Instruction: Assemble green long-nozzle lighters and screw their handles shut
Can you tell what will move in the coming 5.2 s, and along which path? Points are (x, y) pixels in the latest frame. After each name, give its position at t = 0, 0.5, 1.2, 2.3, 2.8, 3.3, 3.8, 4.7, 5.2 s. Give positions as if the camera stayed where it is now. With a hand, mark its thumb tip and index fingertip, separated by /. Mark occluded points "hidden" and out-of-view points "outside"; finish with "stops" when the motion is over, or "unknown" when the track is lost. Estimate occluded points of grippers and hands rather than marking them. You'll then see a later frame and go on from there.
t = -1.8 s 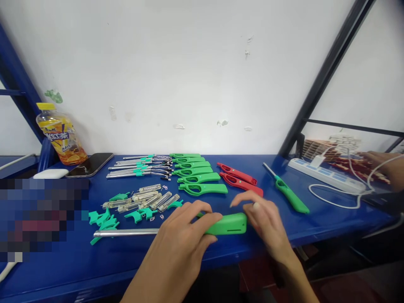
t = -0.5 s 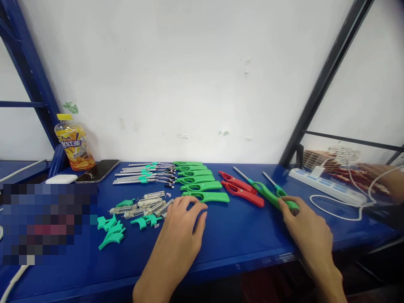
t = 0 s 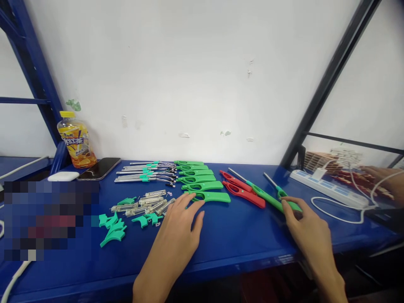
green handle cover half: (213, 196) (213, 196) (212, 197) (215, 190) (211, 211) (223, 240) (219, 237) (248, 205) (239, 209)
left hand: (199, 210)/(205, 200) (200, 210)/(205, 205) (199, 211)/(207, 207) (197, 207)/(210, 203) (184, 199)/(192, 199) (199, 220)/(206, 217) (182, 210)/(191, 209) (177, 223)/(185, 210) (168, 207)/(176, 204)

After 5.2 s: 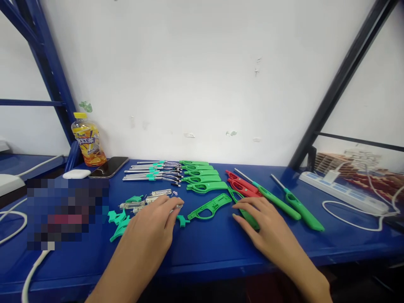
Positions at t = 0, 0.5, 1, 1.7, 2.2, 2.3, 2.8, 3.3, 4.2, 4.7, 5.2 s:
green handle base half: (211, 207) (205, 213) (209, 216) (223, 223) (211, 249) stops
metal nozzle with teal collar and wires: (151, 178) (151, 177) (155, 187) (166, 218) (177, 249) (176, 251) (175, 251) (176, 250) (172, 254) stops
left hand: (174, 206)/(182, 203) (157, 182)/(157, 173) unknown
right hand: (236, 214)/(232, 209) (213, 217)/(204, 217) (216, 218)/(207, 218) (222, 228)/(219, 226) (216, 259)/(208, 219) (217, 258)/(207, 226) (215, 257)/(209, 247) (215, 258)/(212, 252) (216, 252)/(210, 247) (219, 248)/(211, 247) (220, 247)/(207, 242)

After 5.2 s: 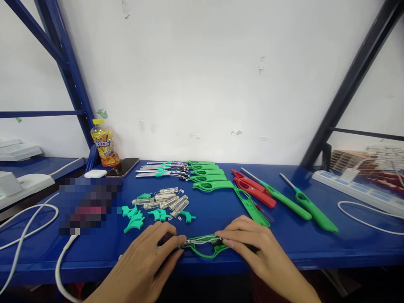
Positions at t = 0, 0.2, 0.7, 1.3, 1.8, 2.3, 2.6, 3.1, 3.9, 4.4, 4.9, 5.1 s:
metal nozzle with teal collar and wires: (179, 244) (176, 243) (174, 238) (179, 238) (178, 239) (178, 238) (179, 237) stops
teal plastic trigger: (187, 215) (187, 215) (188, 215) (201, 233) (209, 248) (209, 245) stops
left hand: (177, 249)/(189, 240) (177, 237)/(187, 229) (180, 208)/(187, 211) (189, 225)/(197, 227) (194, 246)/(212, 238) (196, 242)/(209, 239) (196, 242)/(209, 238) (194, 243)/(212, 237) (194, 244)/(213, 239) (199, 241)/(212, 238) (191, 235)/(209, 236) (189, 235)/(208, 235)
right hand: (224, 242)/(211, 236) (224, 243)/(210, 238) (222, 244)/(219, 247) (222, 246)/(224, 253) (222, 245)/(225, 252) (222, 245)/(223, 250) (224, 242)/(223, 248) (225, 238)/(224, 245) (221, 249)/(223, 253) stops

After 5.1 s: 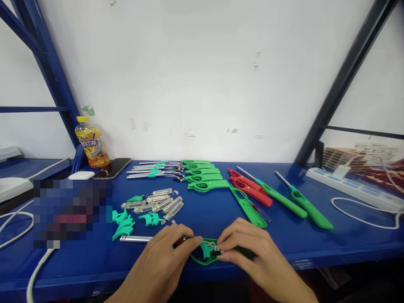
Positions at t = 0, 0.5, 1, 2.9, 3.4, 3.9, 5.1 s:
left hand: (183, 241)/(203, 240) (176, 243)/(202, 240) (178, 246)/(203, 242) unknown

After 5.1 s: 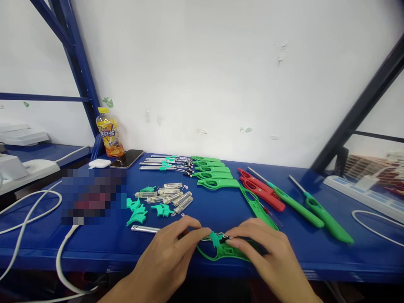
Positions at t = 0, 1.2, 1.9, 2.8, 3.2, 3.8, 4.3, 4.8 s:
green handle base half: (225, 250) (224, 241) stops
teal plastic trigger: (216, 239) (214, 236) (213, 245) (212, 246) (212, 245) (212, 245) (209, 234) (210, 234)
left hand: (194, 234)/(213, 231) (192, 234)/(210, 228) (189, 237)/(215, 233) (184, 242)/(215, 233) (181, 244)/(214, 230) (182, 241)/(216, 224) (187, 232)/(208, 224) (194, 232)/(209, 227)
right hand: (229, 238)/(225, 240) (228, 234)/(224, 238) (228, 229)/(225, 233) stops

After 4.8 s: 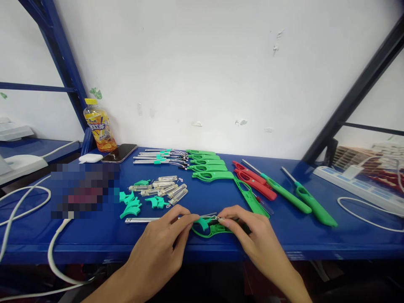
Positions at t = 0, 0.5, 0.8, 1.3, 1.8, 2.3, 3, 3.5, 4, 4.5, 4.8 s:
left hand: (188, 222)/(203, 217) (192, 224)/(206, 220) (196, 227)/(207, 226) (194, 223)/(204, 223) (195, 225)/(205, 228) (192, 223)/(203, 227) (191, 223)/(202, 227) (191, 223)/(202, 227) (193, 224)/(203, 228) (192, 225)/(205, 229) (191, 223)/(204, 224)
right hand: (221, 218)/(218, 223) (219, 225)/(215, 230) (219, 227)/(216, 230) (219, 227)/(214, 232) (220, 228)/(216, 234) (220, 228)/(214, 235) (218, 230)/(216, 239) (216, 231)/(215, 232) (220, 228)/(218, 238) stops

